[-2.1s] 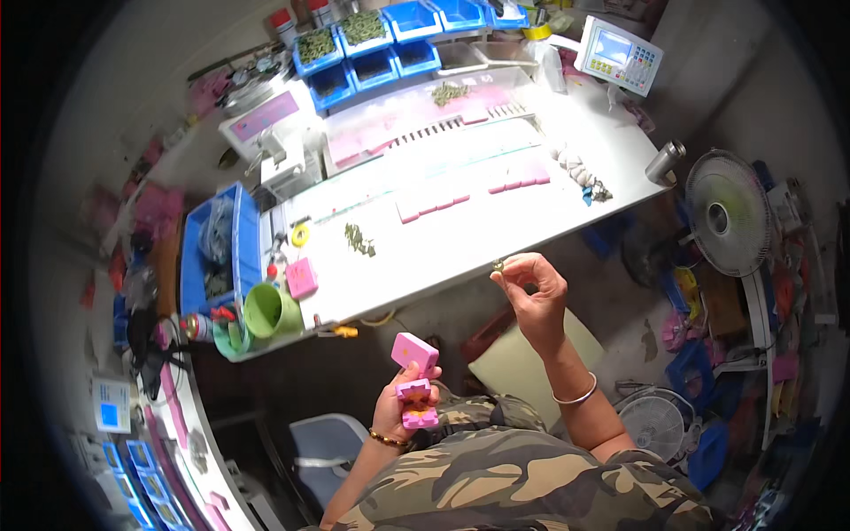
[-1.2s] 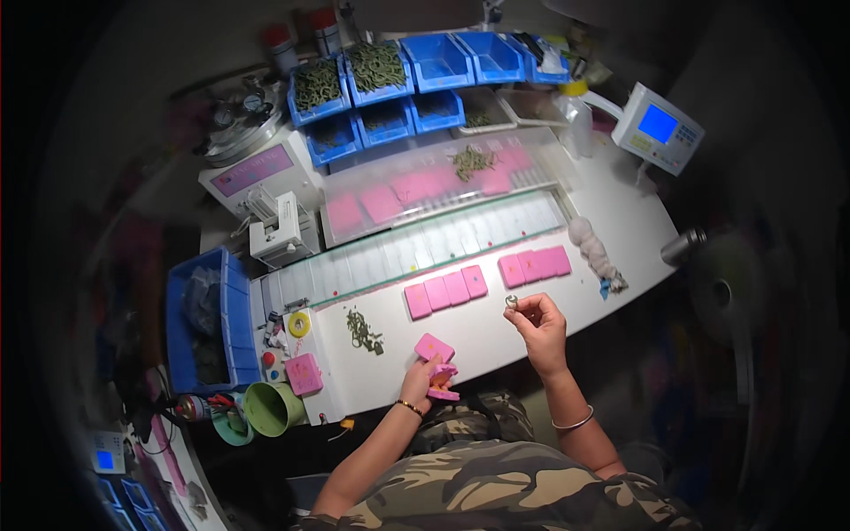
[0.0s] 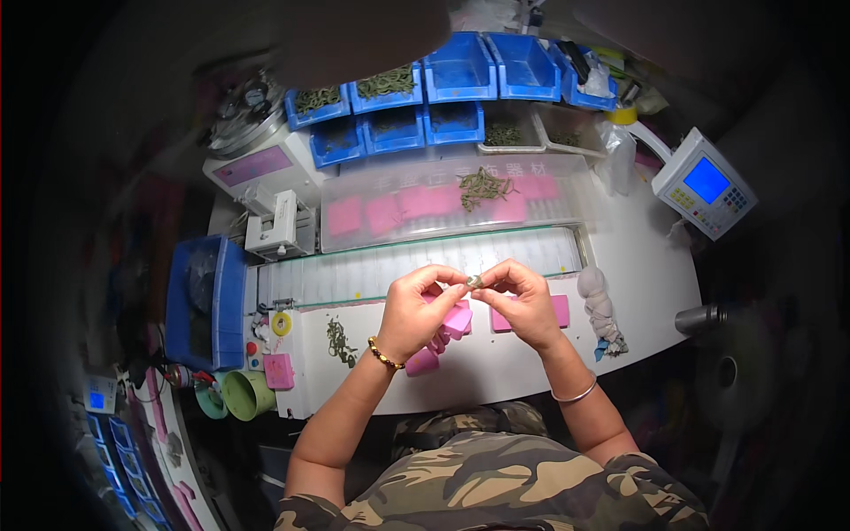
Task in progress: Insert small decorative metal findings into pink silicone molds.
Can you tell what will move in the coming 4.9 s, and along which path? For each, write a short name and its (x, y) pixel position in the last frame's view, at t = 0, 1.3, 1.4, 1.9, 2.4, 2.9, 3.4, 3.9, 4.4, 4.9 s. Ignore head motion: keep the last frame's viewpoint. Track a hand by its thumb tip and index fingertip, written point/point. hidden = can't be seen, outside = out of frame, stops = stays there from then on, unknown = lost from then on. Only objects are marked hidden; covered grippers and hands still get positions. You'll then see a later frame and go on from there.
pink silicone mold with orange cavity: (454, 323) hidden hidden hidden hidden hidden (398, 457) (407, 450) (396, 452) (405, 440)
left hand: (459, 287)/(458, 278) (380, 495)/(382, 491) (379, 498)/(381, 493) (391, 504)/(394, 498) (467, 507)/(469, 500) outside/(456, 525) (397, 436)/(382, 424) (414, 433)/(399, 425) (410, 428)/(388, 429) (412, 411)/(409, 409)
right hand: (480, 292)/(484, 285) (538, 475)/(538, 469) (538, 479)/(538, 473) (566, 481)/(562, 472) (609, 429)/(600, 421) (505, 429)/(505, 421) (468, 413)/(466, 404) (439, 378)/(439, 373) (458, 367)/(458, 364) (493, 381)/(495, 378)

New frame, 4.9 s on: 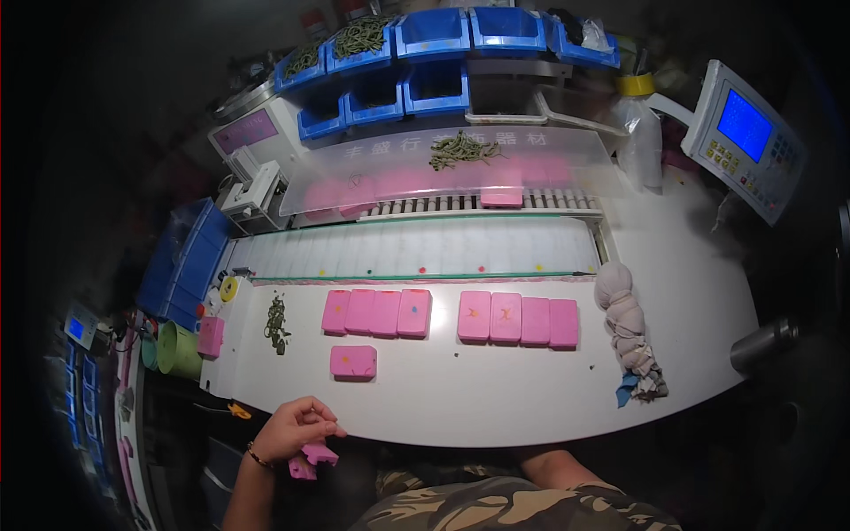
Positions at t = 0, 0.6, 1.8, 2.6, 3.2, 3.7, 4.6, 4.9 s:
pink silicone mold with orange cavity: (312, 461) (385, 374) (435, 332) (465, 349) (475, 353) (448, 328) (451, 354) (458, 367)
knotted cloth powder pouch: (628, 331) (628, 331) (628, 331) (619, 307) (542, 326) (499, 361) (630, 338) (633, 343)
left hand: (333, 427)/(332, 424) (359, 314)/(387, 334) (412, 278)/(477, 305) (462, 305)/(506, 333) (472, 301)/(510, 315) (425, 298)/(469, 297) (423, 311)/(452, 326) (432, 326)/(462, 338)

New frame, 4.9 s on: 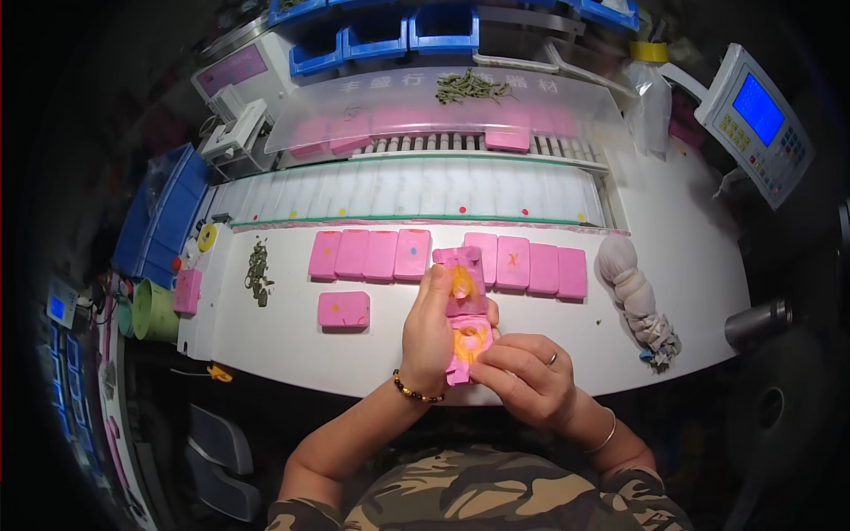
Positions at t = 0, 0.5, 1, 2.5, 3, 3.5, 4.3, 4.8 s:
pink silicone mold with orange cavity: (464, 313) (459, 319) (436, 282) (534, 160) (399, 132) (393, 144) (334, 126) (334, 126)
left hand: (435, 268)/(467, 282) (449, 302)/(463, 288) (435, 316)/(444, 275) (495, 250)/(481, 213) (355, 188)/(341, 177) (342, 199)/(325, 166) (296, 257)/(281, 229) (314, 255)/(301, 226)
right hand: (489, 379)/(477, 366) (498, 340)/(487, 332) (466, 313)/(466, 286) (548, 291)/(559, 252) (546, 296)/(551, 266) (719, 216)/(742, 198) (771, 154)/(777, 167) (772, 152)/(779, 170)

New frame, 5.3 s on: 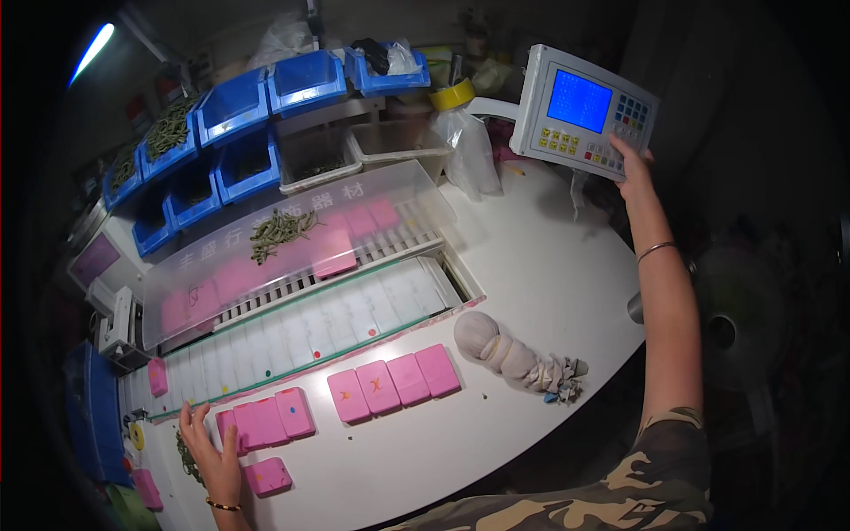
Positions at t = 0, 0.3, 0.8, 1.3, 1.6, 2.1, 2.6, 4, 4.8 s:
pink silicone mold with orange cavity: (157, 377) (157, 377) (112, 406) (126, 392) (119, 370) (119, 370) hidden hidden hidden
pink silicone mold with yellow mark: (268, 477) (268, 477) (268, 477) (268, 477) (268, 477) (268, 477) (287, 461) (333, 439) (327, 441)
left hand: (227, 430)/(203, 409) (227, 432)/(201, 410) (159, 405)/(142, 393) (141, 390)/(132, 383) (108, 364)/(92, 362) (247, 471)/(216, 436) (306, 478)/(276, 443) (317, 457)/(309, 403) (266, 416)/(325, 390)
right hand: (612, 138)/(630, 142) (610, 129)/(610, 126) (624, 124)/(613, 129) (622, 165)/(635, 169) (608, 198)/(619, 194) (486, 306)/(490, 268) (390, 440)/(375, 396) (370, 464)/(366, 455) (384, 487)/(352, 481)

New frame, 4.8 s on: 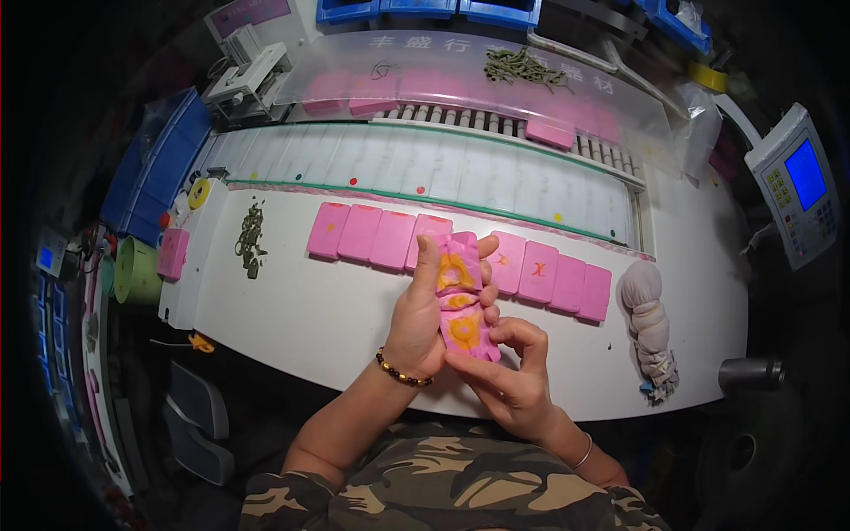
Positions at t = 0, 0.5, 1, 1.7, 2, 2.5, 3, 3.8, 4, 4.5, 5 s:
pink silicone mold with yellow mark: (461, 297) (461, 305) (461, 310) (481, 323) (488, 327) (469, 321) (474, 307) (503, 318) (507, 316) (514, 320) (527, 313)
knotted cloth powder pouch: (649, 329) (649, 329) (642, 310) (676, 302) (545, 341) (547, 344) (559, 333) (613, 385) stops
left hand: (413, 232)/(491, 243) (433, 234)/(497, 251) (446, 245)/(479, 239) (475, 263)/(509, 263) (485, 264)/(514, 254) (460, 255)/(493, 248) (444, 249)/(472, 234) (481, 288)/(497, 270) (484, 296)/(495, 282) (492, 308)/(506, 290) (509, 341)/(516, 293)
right hand: (471, 379)/(457, 356) (467, 387)/(450, 359) (618, 316)/(644, 271) (643, 310)/(700, 257) (533, 353)/(511, 327) (529, 360)/(503, 330) (550, 345)/(520, 308) (521, 367)/(513, 346) (524, 362)/(516, 340) (529, 348)/(523, 330) (528, 331)/(555, 305)

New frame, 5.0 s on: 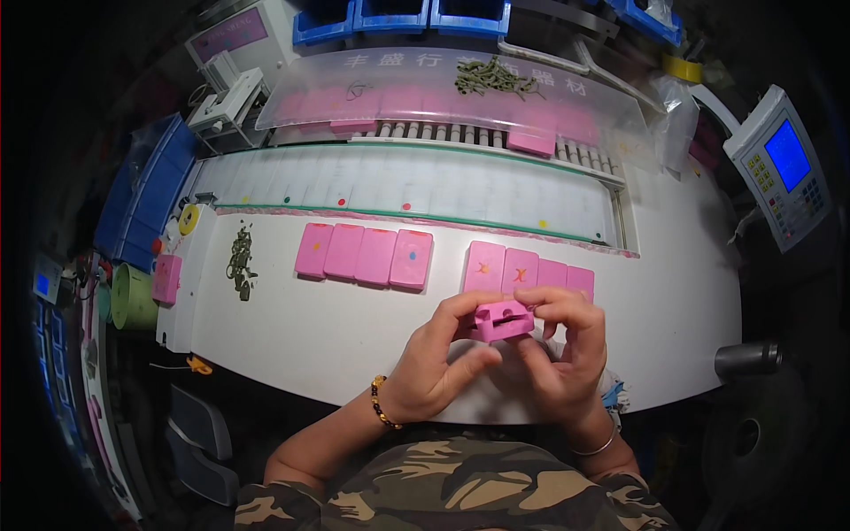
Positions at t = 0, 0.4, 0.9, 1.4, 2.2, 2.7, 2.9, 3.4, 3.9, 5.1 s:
pink silicone mold with yellow mark: (502, 320) (500, 330) (380, 213) (293, 161) (235, 169) stops
knotted cloth powder pouch: (564, 374) (564, 374) (564, 374) (538, 360) (652, 336) stops
pink mold with orange X mark: (483, 267) (483, 267) (483, 267) (483, 267) (483, 267) (470, 270) (454, 265) stops
pink mold with red X mark: (519, 273) (519, 273) (519, 273) (519, 273) (519, 273) (507, 274) (494, 271) (490, 268) stops
plain pink silicone mold: (551, 275) (551, 275) (551, 275) (551, 275) (551, 275) (537, 286) (520, 281) (517, 277) (522, 269) (522, 269)
plain pink silicone mold: (580, 283) (580, 283) (580, 283) (580, 283) (576, 296) (570, 287) (556, 282) (551, 281) (553, 282) (513, 317)
left hand: (490, 347)/(495, 301) (479, 342)/(487, 308) (387, 243)/(373, 206) (311, 167)/(290, 155) (316, 307)/(299, 272) (348, 364)/(338, 336) (350, 363)/(342, 342) (350, 359)/(344, 340) (346, 353)/(340, 334) (508, 332)/(511, 298)
right hand: (511, 337)/(533, 309) (509, 351)/(548, 300) (528, 340)/(556, 282) (539, 389)/(541, 322) (582, 322)/(609, 276) (557, 313)/(584, 268) (545, 310)/(571, 264) (542, 304)/(565, 260) (545, 311)/(561, 262) (510, 348)/(534, 274)

